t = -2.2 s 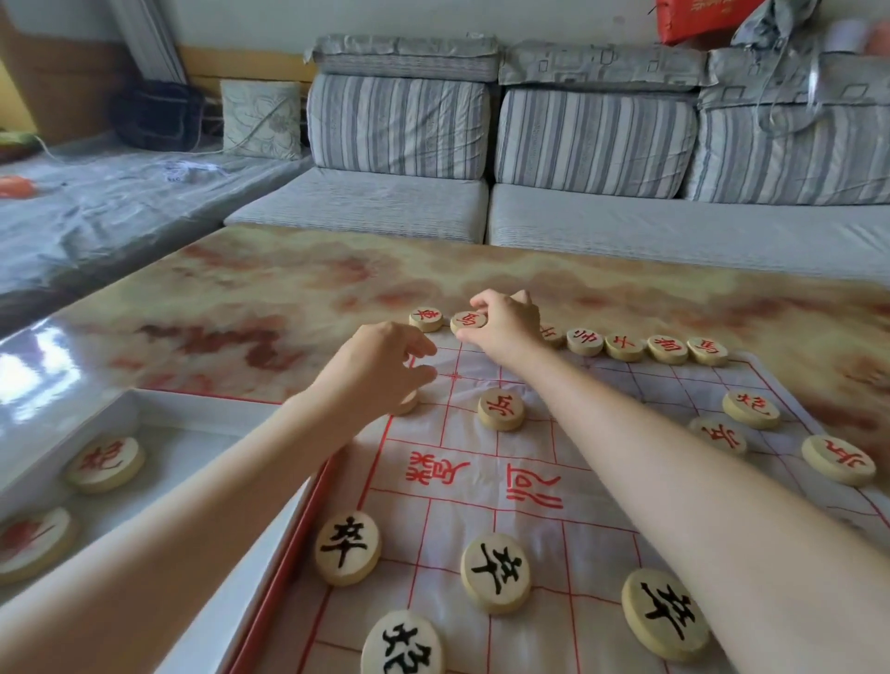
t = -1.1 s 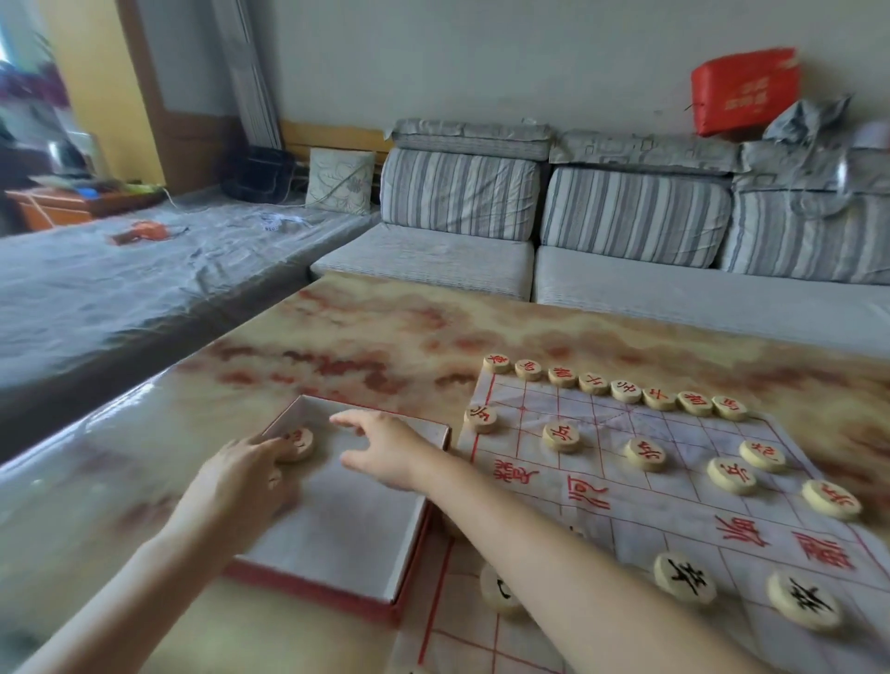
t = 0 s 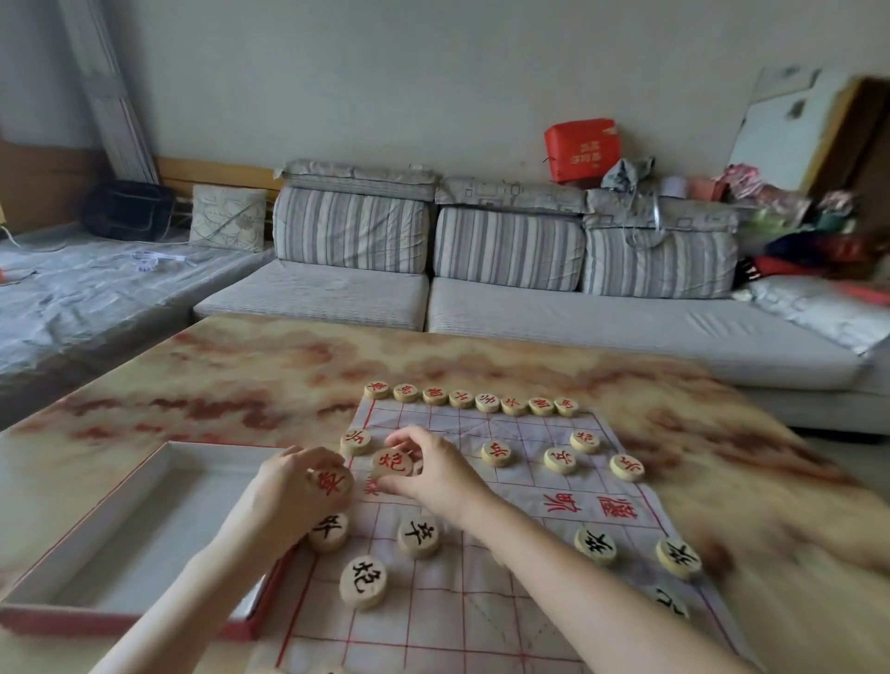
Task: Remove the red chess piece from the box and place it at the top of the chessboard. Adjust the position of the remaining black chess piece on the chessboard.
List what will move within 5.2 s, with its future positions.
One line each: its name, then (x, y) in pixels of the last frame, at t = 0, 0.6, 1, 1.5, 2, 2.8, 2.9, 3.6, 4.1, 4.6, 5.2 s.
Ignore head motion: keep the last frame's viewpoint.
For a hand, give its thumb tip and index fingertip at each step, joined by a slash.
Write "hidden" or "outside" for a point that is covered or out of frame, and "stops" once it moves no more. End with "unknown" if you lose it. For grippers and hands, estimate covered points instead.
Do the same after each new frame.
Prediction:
red cannon chess piece: (394, 463) (418, 419) (398, 423) stops
red chariot chess piece: (331, 482) (364, 471) (360, 464) (487, 437) (593, 410) stops
left hand: (353, 501)/(346, 467) (383, 489)/(375, 453) (376, 482)/(372, 448) (502, 457)/(493, 424) (601, 417)/(593, 401) (612, 418)/(600, 399) (611, 417)/(599, 397) (601, 441)/(608, 423) (455, 512)/(472, 491) outside/(282, 659) outside/(282, 667)
right hand: (373, 481)/(384, 440) (409, 432)/(415, 401) (386, 429)/(398, 399) (539, 438)/(534, 420) (650, 463)/(644, 450) (646, 459)/(641, 444) (646, 460)/(640, 444) (662, 453)/(657, 433) (541, 519)/(532, 494) outside/(331, 642) outside/(316, 642)

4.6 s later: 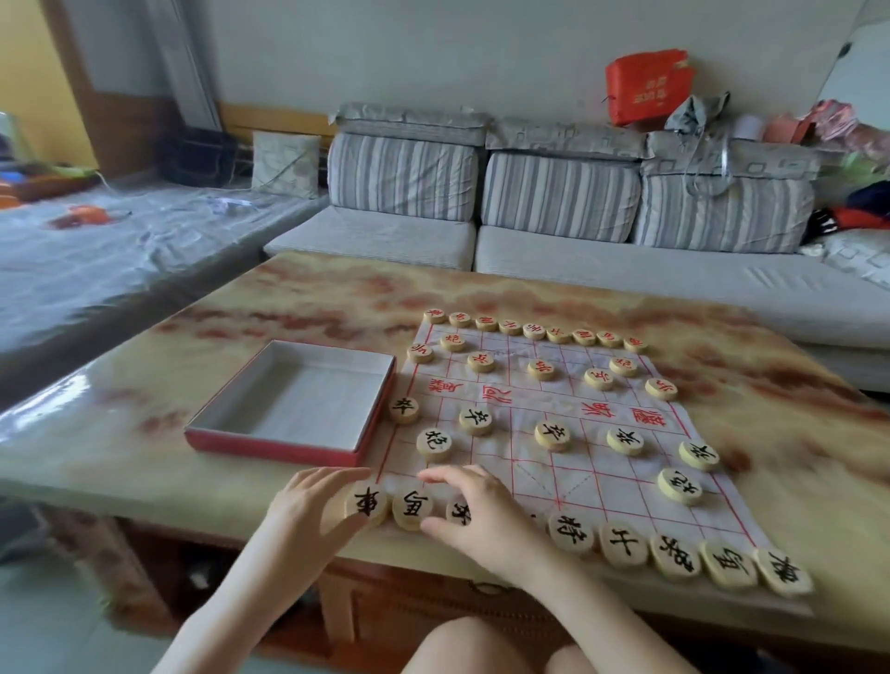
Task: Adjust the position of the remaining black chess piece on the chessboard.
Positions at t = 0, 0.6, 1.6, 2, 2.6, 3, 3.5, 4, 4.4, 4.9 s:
left hand: (371, 520)/(380, 470) (382, 528)/(377, 482) (392, 538)/(372, 476) (381, 538)/(371, 479) (390, 550)/(371, 486) (450, 524)/(449, 471) (469, 537)/(486, 490) (489, 548)/(475, 481) stops
right hand: (419, 514)/(412, 466) (397, 516)/(400, 470) (385, 531)/(409, 465) (392, 528)/(407, 470) (390, 536)/(413, 475) (517, 517)/(528, 469) (501, 557)/(528, 502) (507, 548)/(499, 483) (515, 536)/(514, 486) (496, 539)/(512, 482)

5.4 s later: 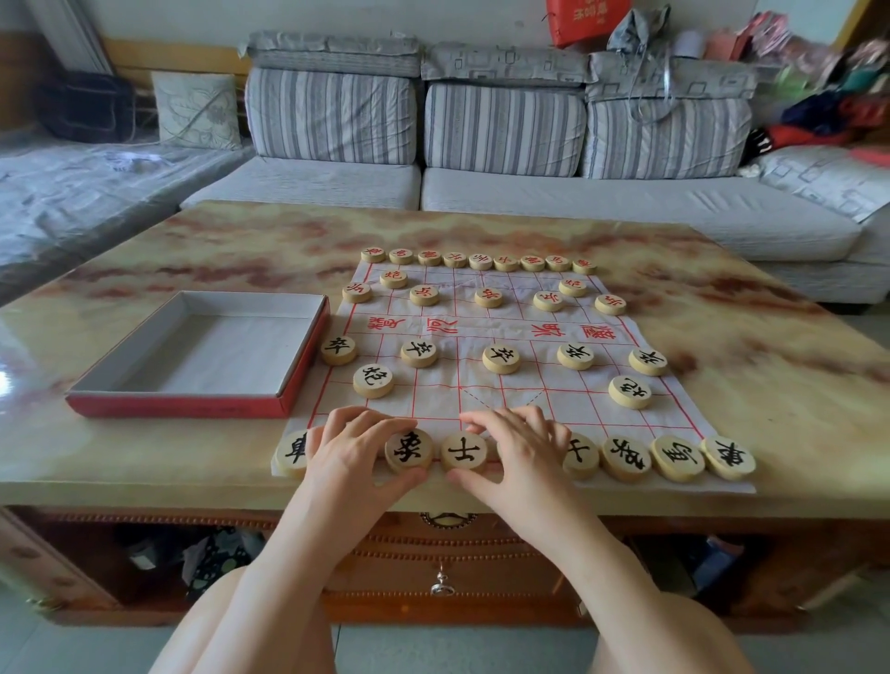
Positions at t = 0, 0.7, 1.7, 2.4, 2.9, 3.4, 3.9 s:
left hand: (433, 471)/(421, 416) (535, 445)/(555, 399) (550, 470)/(545, 422) (548, 471)/(532, 425) (548, 474)/(527, 422) (548, 473)/(525, 426) (561, 473)/(531, 416)
right hand: (439, 465)/(454, 409) (565, 459)/(577, 420) (552, 460)/(563, 421) (570, 460)/(561, 407) (559, 461)/(566, 408) stops

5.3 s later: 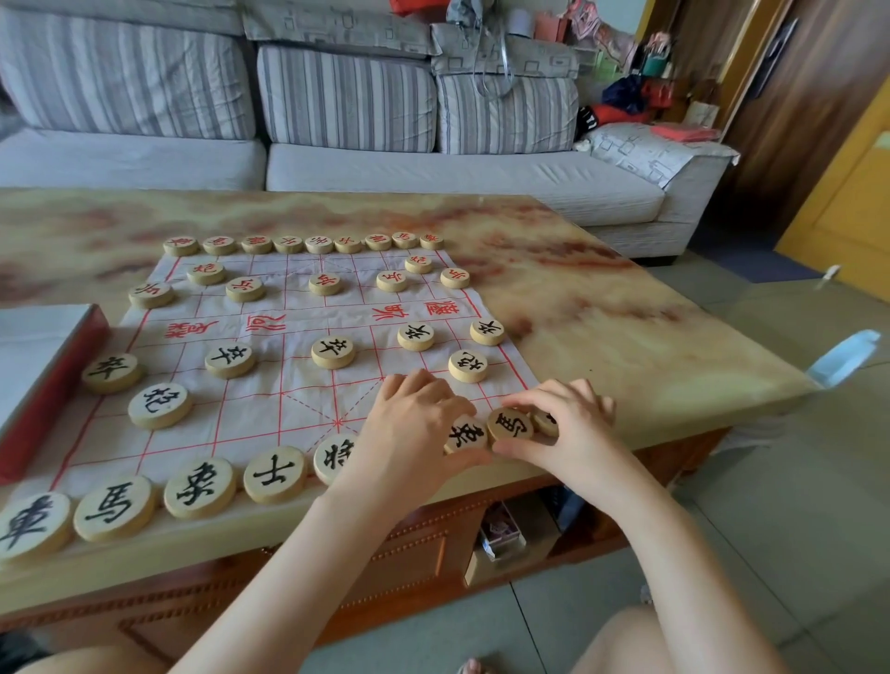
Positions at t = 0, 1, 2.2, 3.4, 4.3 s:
left hand: (504, 453)/(473, 420) (502, 456)/(462, 410) (479, 449)/(459, 414) (468, 450)/(457, 405) (466, 363)/(463, 335)
right hand: (484, 441)/(492, 398) (495, 446)/(497, 388) (542, 423)/(538, 390) (546, 434)/(550, 386) (509, 314)/(490, 284)

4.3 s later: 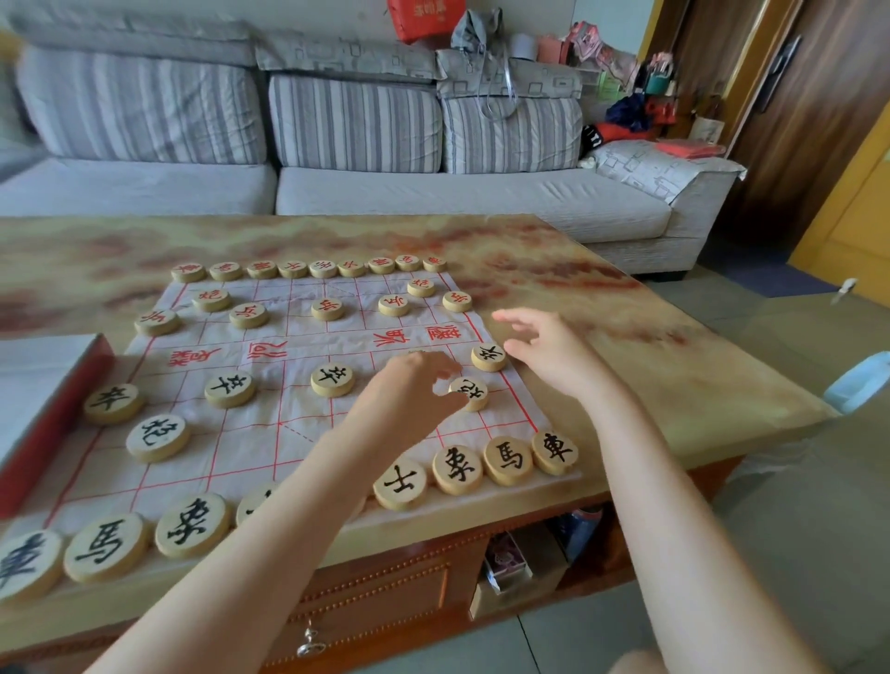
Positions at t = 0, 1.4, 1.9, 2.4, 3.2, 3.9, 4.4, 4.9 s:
left hand: (463, 392)/(460, 362) (493, 387)/(448, 366) (495, 389)/(463, 349) (489, 391)/(468, 360) (485, 395)/(466, 359) (391, 376)/(390, 346) (333, 383)/(348, 339) (352, 378)/(339, 353)
right hand: (508, 340)/(489, 309) (487, 370)/(481, 331) (481, 365)/(490, 332) (482, 368)/(495, 346) (482, 371)/(495, 345) (447, 346)/(444, 317) (418, 358)/(394, 339) (395, 367)/(407, 334)

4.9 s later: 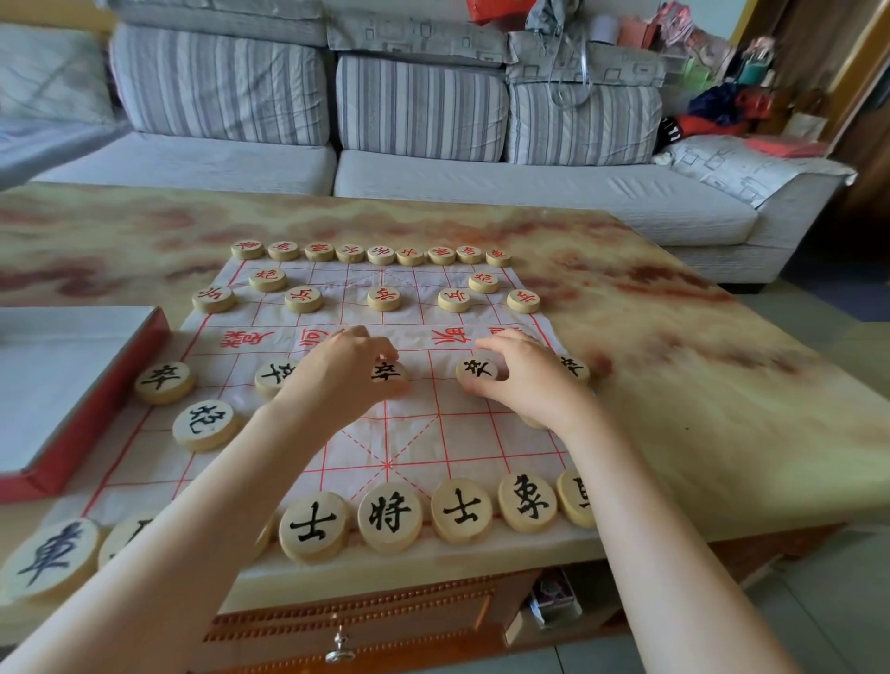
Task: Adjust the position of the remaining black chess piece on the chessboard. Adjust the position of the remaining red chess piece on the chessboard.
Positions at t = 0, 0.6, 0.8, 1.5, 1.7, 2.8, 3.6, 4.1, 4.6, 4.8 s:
left hand: (411, 380)/(397, 350) (404, 385)/(397, 348) (402, 386)/(399, 347) (372, 371)/(371, 327) (273, 371)/(282, 339) (203, 445)/(246, 386) (230, 448)/(219, 395) (150, 357)/(154, 332) (104, 341)/(118, 324) (102, 338)/(114, 320)
right hand: (458, 373)/(472, 335) (466, 381)/(475, 349) (465, 383)/(476, 354) (436, 364)/(447, 329) (368, 360)/(373, 327) (256, 392)/(290, 355) (292, 388)/(259, 347) (256, 373)/(256, 320) (149, 393)/(152, 341) (155, 392)/(160, 355)

